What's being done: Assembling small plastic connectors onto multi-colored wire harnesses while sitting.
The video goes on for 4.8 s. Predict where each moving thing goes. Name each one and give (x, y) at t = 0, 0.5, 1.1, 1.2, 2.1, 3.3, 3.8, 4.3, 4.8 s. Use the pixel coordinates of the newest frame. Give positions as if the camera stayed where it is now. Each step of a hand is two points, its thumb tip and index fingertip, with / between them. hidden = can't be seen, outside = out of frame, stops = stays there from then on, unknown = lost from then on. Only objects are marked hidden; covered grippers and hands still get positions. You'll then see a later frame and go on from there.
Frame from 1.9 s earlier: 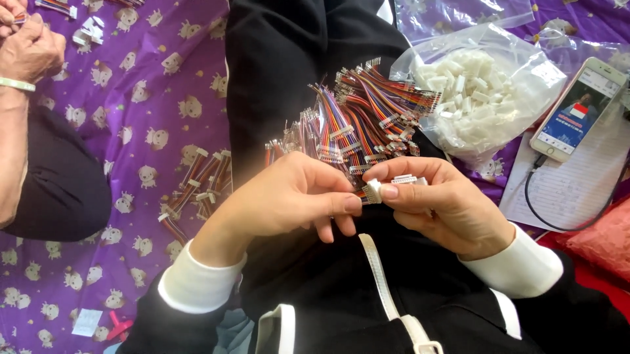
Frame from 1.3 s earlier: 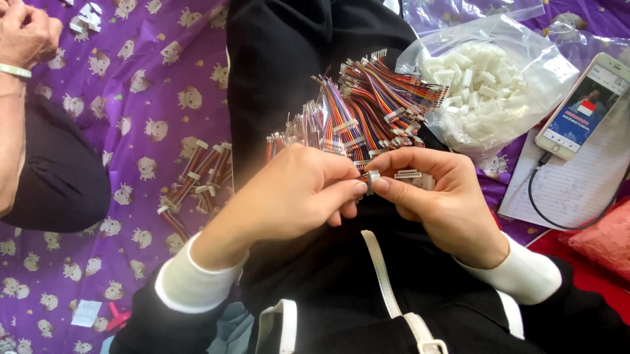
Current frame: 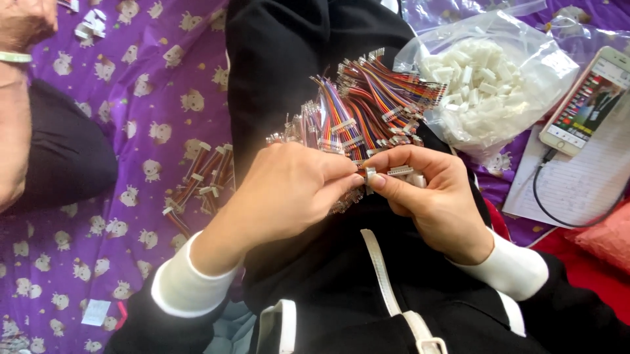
multicolored wire harness: (358, 177) (350, 180) hidden hidden hidden (220, 220) (220, 220) (220, 220) hidden
small white plastic connector: (370, 177) (363, 177) hidden hidden hidden (206, 232) (206, 232) (206, 232) hidden
multicolored wire harness: hidden hidden hidden hidden (385, 121) (374, 198) (372, 153) (387, 180) (384, 182)
small white plastic connector: hidden hidden hidden hidden hidden hidden (412, 143) (392, 173) (395, 175)
handful of white plastic connectors: (407, 175) (400, 178) (399, 190) (395, 193) hidden hidden (436, 168) (431, 187) (439, 164)
left hand: (352, 181)/(340, 189) (346, 181)/(346, 202) (200, 142)/(196, 125) (297, 127)/(292, 103) (362, 182)/(368, 147) (390, 174)/(414, 173) (366, 160)/(379, 157) (381, 190)/(393, 190) (376, 188)/(381, 195)
right hand: (378, 183)/(369, 169) (373, 182)/(362, 167) (387, 159)/(363, 170) (382, 165)/(353, 167) (397, 157)/(396, 182) (402, 145)/(376, 150) (431, 145)/(384, 116) (399, 161)/(396, 162) (410, 177)/(390, 171)

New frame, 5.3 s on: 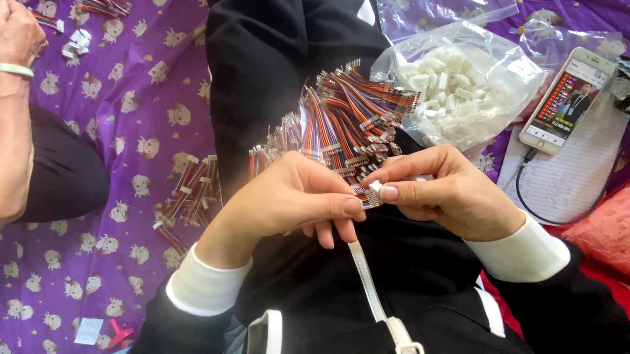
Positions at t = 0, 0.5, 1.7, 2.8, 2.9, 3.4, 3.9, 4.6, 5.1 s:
multicolored wire harness: (361, 200) (356, 192) (349, 187) (354, 185) (352, 185) (350, 187) (348, 192) (356, 181) (351, 176)
small white plastic connector: (376, 190) (370, 187) (361, 184) (365, 182) (363, 182) (360, 184) (366, 187) (367, 178) (370, 173)
handful of white plastic connectors: (420, 180) (414, 177) (404, 181) (407, 179) (405, 179) (401, 185) (407, 180) (405, 178) (409, 175)
left hand: (354, 207)/(359, 218) (350, 202)/(353, 214) (344, 190)/(339, 210) (347, 187)/(343, 209) (349, 196)/(341, 219) (342, 192)/(330, 209) (343, 187)/(345, 194) (352, 174)/(349, 180) (354, 181)/(345, 189)
right hand: (389, 193)/(371, 187) (386, 190)/(371, 184) (366, 191)/(357, 180) (370, 187)/(362, 180) (369, 186)/(362, 182) (363, 191)/(355, 183) (374, 190)/(368, 187) (372, 181)/(365, 176) (377, 177)/(371, 169)

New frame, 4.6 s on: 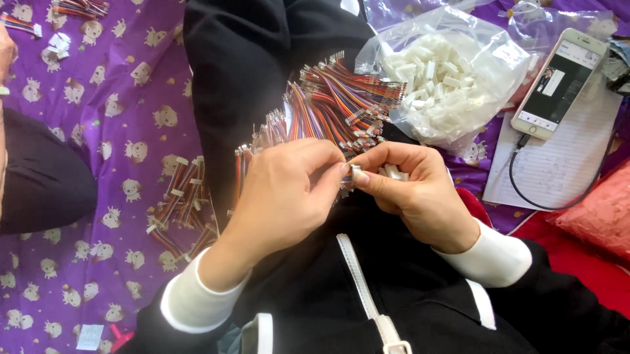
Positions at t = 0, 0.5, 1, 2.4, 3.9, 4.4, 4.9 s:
multicolored wire harness: (345, 178) (339, 173) (259, 172) hidden hidden hidden hidden
small white plastic connector: (355, 174) (359, 170) (263, 136) hidden hidden hidden hidden
multicolored wire harness: hidden hidden hidden (297, 161) (322, 161) (334, 209) (339, 159)
handful of white plastic connectors: (394, 173) (398, 170) hidden hidden (379, 197) (383, 190) (388, 183)
left hand: (338, 171)/(336, 178) (342, 179)/(333, 187) (253, 167)/(259, 156) (284, 185)/(283, 197) (327, 149)/(352, 143) (348, 190)/(373, 184) (341, 171)/(354, 167)
right hand: (361, 177)/(354, 173) (366, 173)/(359, 165) (386, 163)/(374, 156) (329, 175)/(323, 191) (347, 205)/(355, 214) (357, 156)/(336, 165) (357, 145)/(343, 150)

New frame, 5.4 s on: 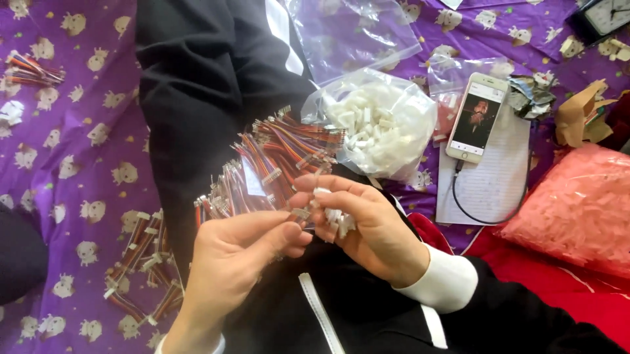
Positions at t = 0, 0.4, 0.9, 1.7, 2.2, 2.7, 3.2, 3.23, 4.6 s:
multicolored wire harness: (298, 218) (297, 224) (289, 228) (291, 239) (293, 240) (290, 234) (291, 234) (292, 234) (289, 222)
small white plastic connector: (321, 193) (308, 205) (304, 221) (306, 231) (306, 230) (302, 226) (301, 227) (301, 226) (299, 216)
handful of white plastic connectors: (340, 221) (342, 230) (335, 240) (348, 236) hidden hidden hidden hidden (332, 212)
left hand: (289, 232)/(298, 222) (291, 237)/(301, 228) (287, 239)/(297, 231) (283, 249)/(291, 253) (282, 250)/(291, 255) (283, 246)/(291, 255) (285, 246)/(292, 255) (284, 246)/(292, 255) (287, 230)/(289, 240)
right hand: (325, 196)/(300, 181) (318, 204)/(301, 200) (315, 226)/(297, 215) (317, 230)/(301, 224) (316, 230)/(303, 230) (313, 227)/(301, 224) (314, 227)/(303, 221) (314, 228)/(303, 222) (309, 221)/(300, 209)

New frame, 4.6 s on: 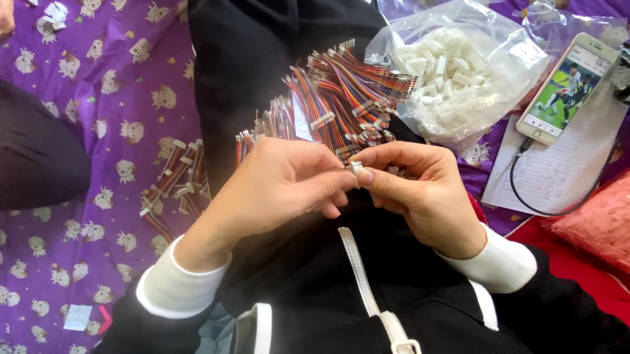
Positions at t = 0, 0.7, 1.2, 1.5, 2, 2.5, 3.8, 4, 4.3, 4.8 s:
multicolored wire harness: (346, 174) (346, 176) (340, 178) (337, 174) (193, 162) hidden hidden hidden hidden hidden
small white plastic connector: (356, 169) (356, 169) (351, 176) (349, 174) (211, 149) hidden hidden hidden hidden hidden
multicolored wire harness: hidden hidden hidden hidden hidden (342, 195) (347, 155) (347, 161) (337, 191) (350, 200)
left hand: (347, 182)/(345, 193) (336, 186)/(327, 211) (332, 184)/(320, 195) (332, 180)/(324, 191) (197, 168)/(196, 159) (286, 164)/(284, 156) (360, 177)/(376, 165) (354, 168)/(371, 168) (351, 169)/(375, 161) (366, 188)/(387, 190)
right hand: (367, 177)/(358, 163) (364, 177)/(357, 162) (355, 185)/(347, 170) (361, 178)/(350, 165) (395, 146)/(380, 141) (355, 193)/(365, 175) (355, 199)/(348, 207) (355, 210)/(351, 219) (378, 191)/(370, 197) (380, 156)/(357, 163)

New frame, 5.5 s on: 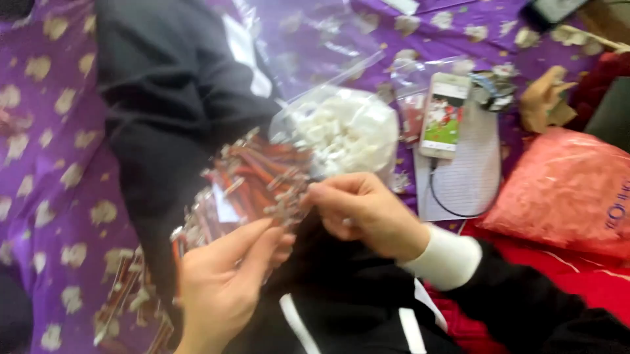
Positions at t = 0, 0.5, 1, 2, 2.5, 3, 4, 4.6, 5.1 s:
multicolored wire harness: (277, 218) (242, 222) (244, 218) (250, 222) (252, 220) (253, 221) (261, 222) (294, 266) (268, 257)
left hand: (275, 240)/(280, 225) (240, 242)/(241, 227) (245, 237)/(242, 222) (250, 242)/(248, 225) (252, 241)/(250, 225) (254, 240)/(251, 227) (260, 241)/(260, 228) (288, 280)/(300, 261) (261, 269)/(271, 256)
right hand: (319, 189)/(308, 208) (467, 138)/(446, 120) (477, 138)/(457, 110) (467, 139)/(449, 119) (468, 138)/(446, 119) (466, 139)/(445, 122) (494, 93)/(484, 79) (314, 225)/(271, 196) (300, 235)/(273, 222)

